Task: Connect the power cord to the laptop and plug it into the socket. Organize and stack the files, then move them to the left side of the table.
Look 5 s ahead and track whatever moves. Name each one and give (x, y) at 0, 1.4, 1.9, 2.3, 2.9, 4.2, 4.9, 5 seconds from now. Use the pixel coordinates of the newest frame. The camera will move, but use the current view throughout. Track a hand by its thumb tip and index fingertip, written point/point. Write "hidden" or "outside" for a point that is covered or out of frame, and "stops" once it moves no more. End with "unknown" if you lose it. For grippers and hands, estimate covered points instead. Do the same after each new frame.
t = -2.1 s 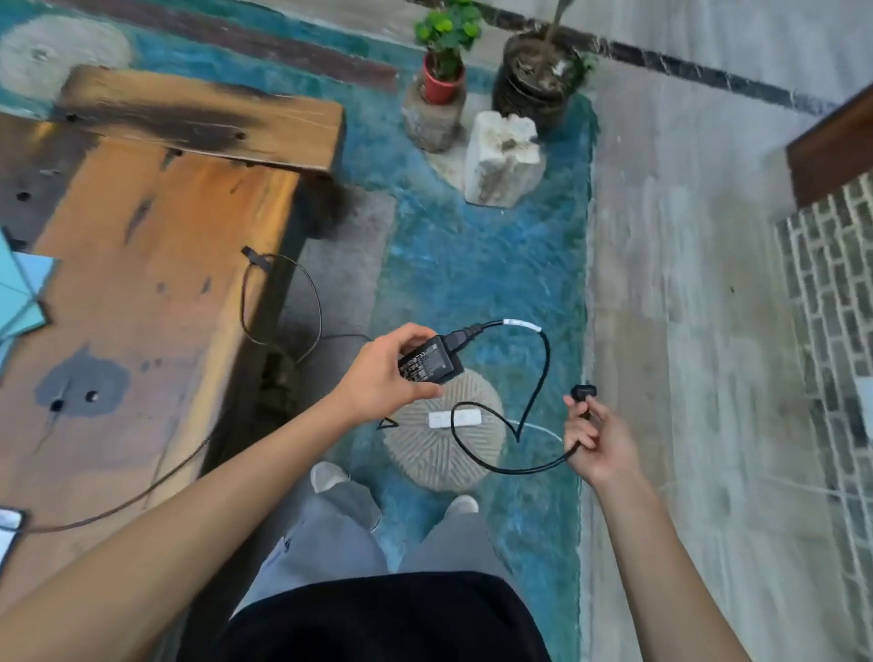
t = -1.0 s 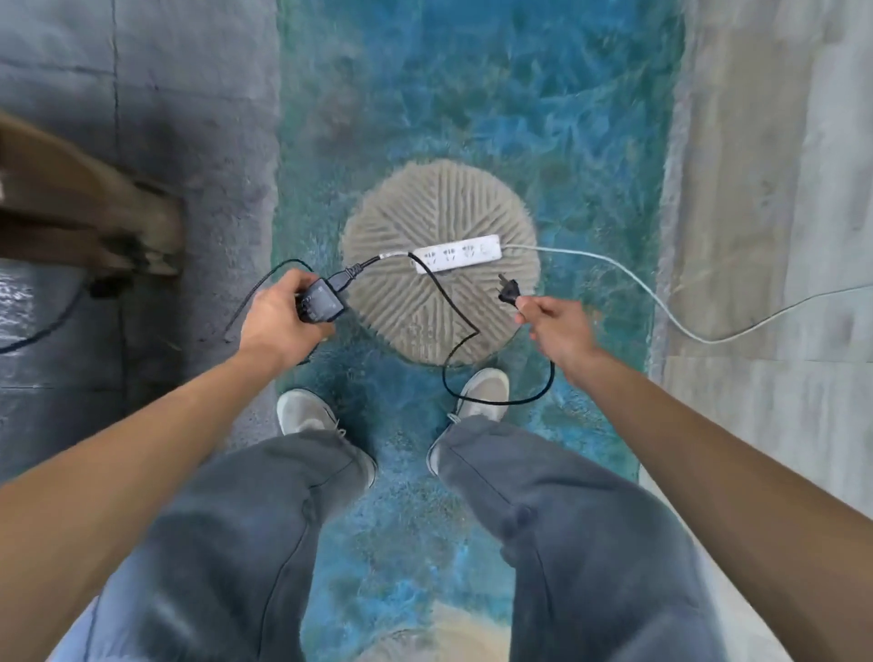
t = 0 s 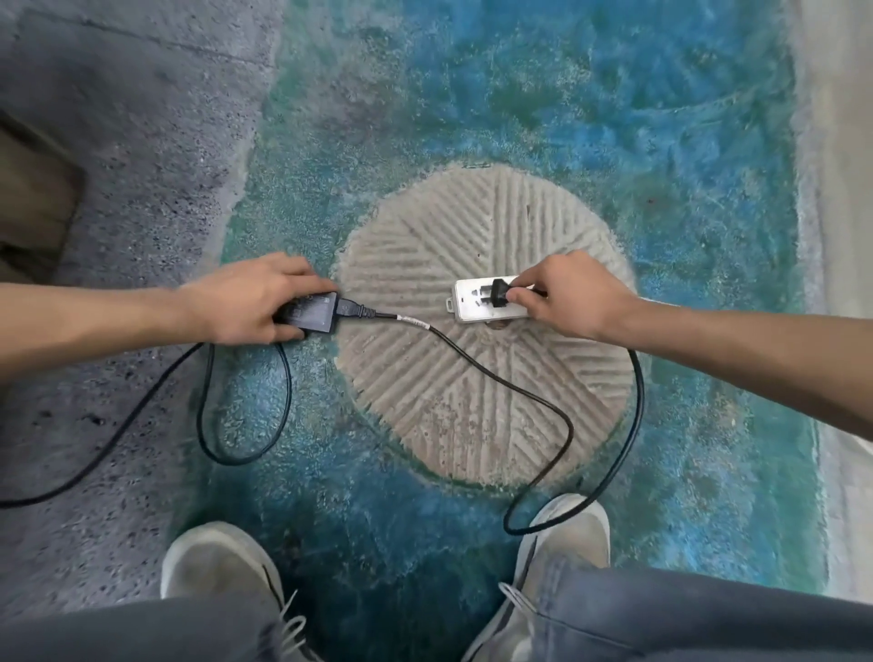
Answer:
black power adapter: (310, 311) (325, 324) (328, 325) (337, 327) (352, 324) hidden hidden hidden
black power cord with plug: (499, 292) (486, 297) (483, 299) (487, 296) (486, 302) (508, 275) stops
left hand: (305, 337)/(335, 280) (328, 344)/(357, 286) (327, 347)/(355, 289) (346, 341)/(357, 279) (357, 337)/(371, 277) (463, 215)/(437, 112) unknown
right hand: (513, 286)/(511, 283) (519, 283)/(490, 286) (487, 314)/(467, 273) (488, 310)/(471, 276) (489, 312)/(469, 282) (588, 243)/(579, 164) unknown

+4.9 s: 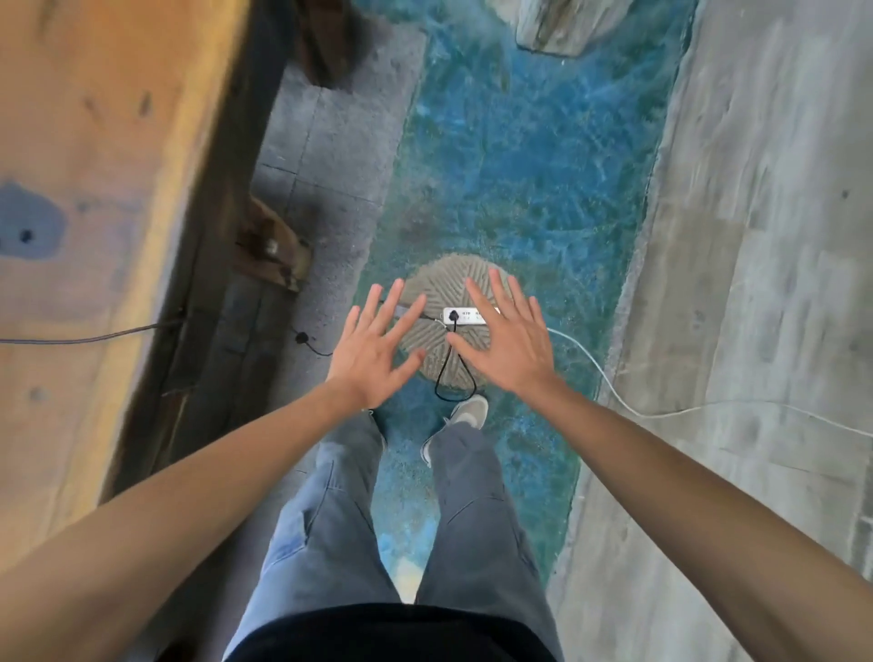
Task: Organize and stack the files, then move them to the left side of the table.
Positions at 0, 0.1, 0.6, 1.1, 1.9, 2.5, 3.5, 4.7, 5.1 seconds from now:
left hand: (424, 348)/(419, 296) (424, 354)/(422, 298) (326, 319)/(299, 245) (54, 294)/outside outside outside outside outside outside
right hand: (450, 333)/(471, 276) (448, 326)/(470, 263) (395, 290)/(405, 204) (152, 230)/(124, 137) outside outside outside outside outside

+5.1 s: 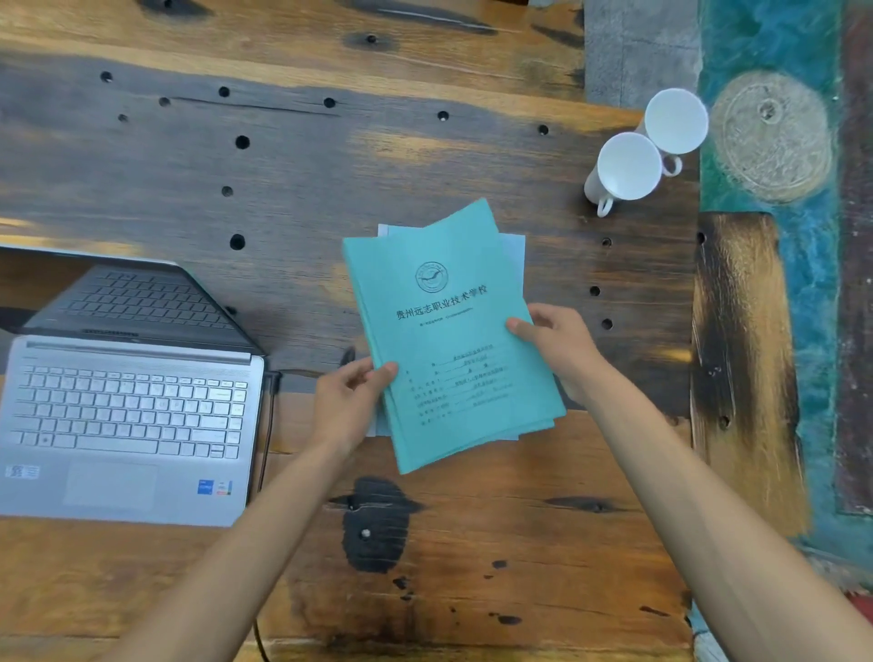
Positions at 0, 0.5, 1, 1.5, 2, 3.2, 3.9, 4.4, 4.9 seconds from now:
stack of teal booklets: (450, 341) (447, 337) (445, 337) (455, 346) (444, 439) (403, 546) (414, 506) (411, 496) (405, 460)
left hand: (393, 366)/(395, 365) (380, 349)/(367, 352) (396, 299)/(379, 292) (411, 333)/(402, 309) (352, 472)/(356, 412) (304, 576)/(304, 520) (312, 538)/(307, 490) (324, 478)/(317, 446) (336, 444)/(332, 421)
right hand: (512, 322)/(505, 321) (508, 357)/(509, 347) (509, 340)/(521, 317) (510, 336)/(527, 317) (541, 451)/(553, 411) (492, 574)/(498, 546) (501, 542)/(503, 514) (501, 495)/(502, 474) (474, 460)/(476, 454)

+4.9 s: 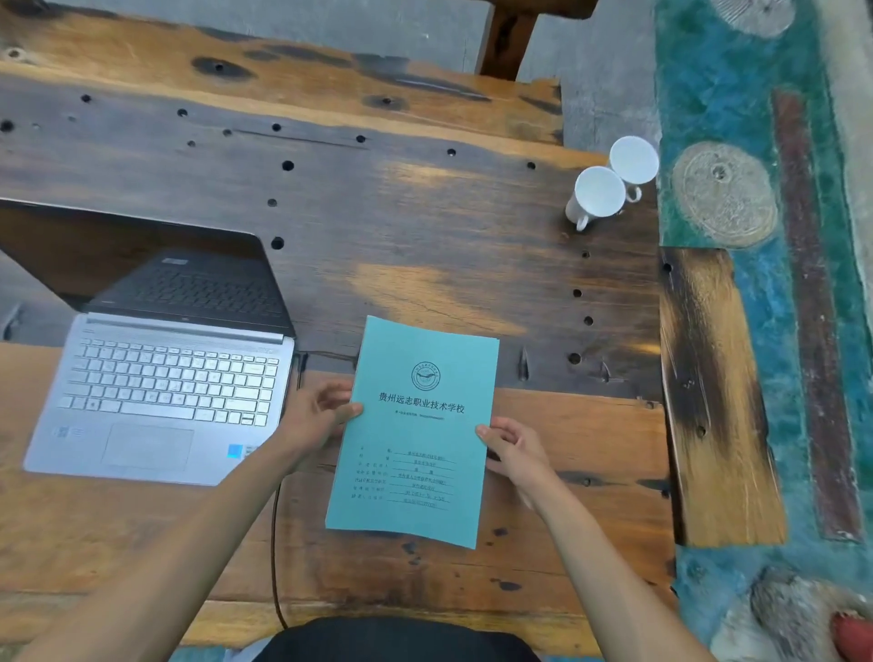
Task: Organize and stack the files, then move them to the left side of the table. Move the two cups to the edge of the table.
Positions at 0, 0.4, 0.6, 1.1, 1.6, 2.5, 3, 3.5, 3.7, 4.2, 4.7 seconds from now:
stack of teal booklets: (416, 430) (415, 425) (415, 425) (415, 426) (401, 420) stops
left hand: (357, 410)/(352, 393) (357, 407)/(354, 391) (354, 407)/(359, 389) (360, 412)/(355, 388) (437, 483)/(404, 416) (545, 549)/(515, 484) (603, 539)/(570, 477) (644, 332)/(605, 292) (629, 276)/(591, 247) (608, 223)/(577, 214) (590, 217)/(590, 221)
right hand: (477, 429)/(479, 426) (476, 427)/(480, 423) (473, 428)/(479, 426) (478, 428)/(478, 439) (525, 455)/(542, 404) (623, 557)/(644, 484) (692, 538)/(706, 472) (708, 348)/(712, 315) (696, 280)/(693, 258) (641, 208)/(640, 199) (637, 192)/(621, 198)

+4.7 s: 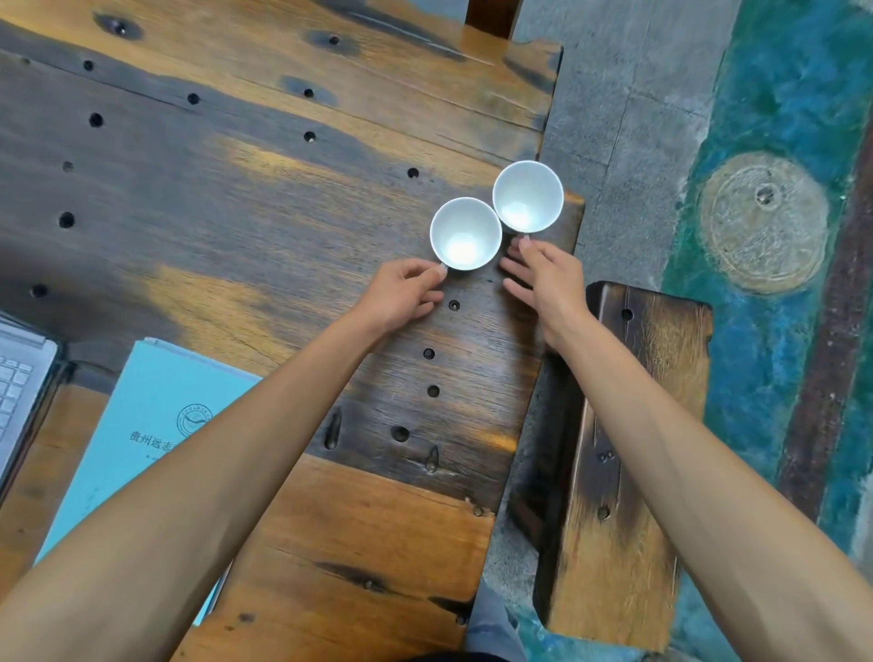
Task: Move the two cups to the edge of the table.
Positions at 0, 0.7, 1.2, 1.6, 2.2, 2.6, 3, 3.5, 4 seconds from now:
white cup: (465, 233) (438, 255) (364, 374) (298, 530) outside outside outside outside outside
white cup: (528, 198) (525, 237) (487, 382) (447, 562) outside outside outside outside outside
left hand: (442, 268)/(447, 271) (423, 306)/(433, 304) (361, 436)/(372, 428) (292, 592)/(308, 584) outside outside outside outside outside
right hand: (525, 241)/(513, 243) (519, 278)/(505, 281) (486, 419)/(469, 423) (442, 595)/(428, 582) outside outside outside outside outside

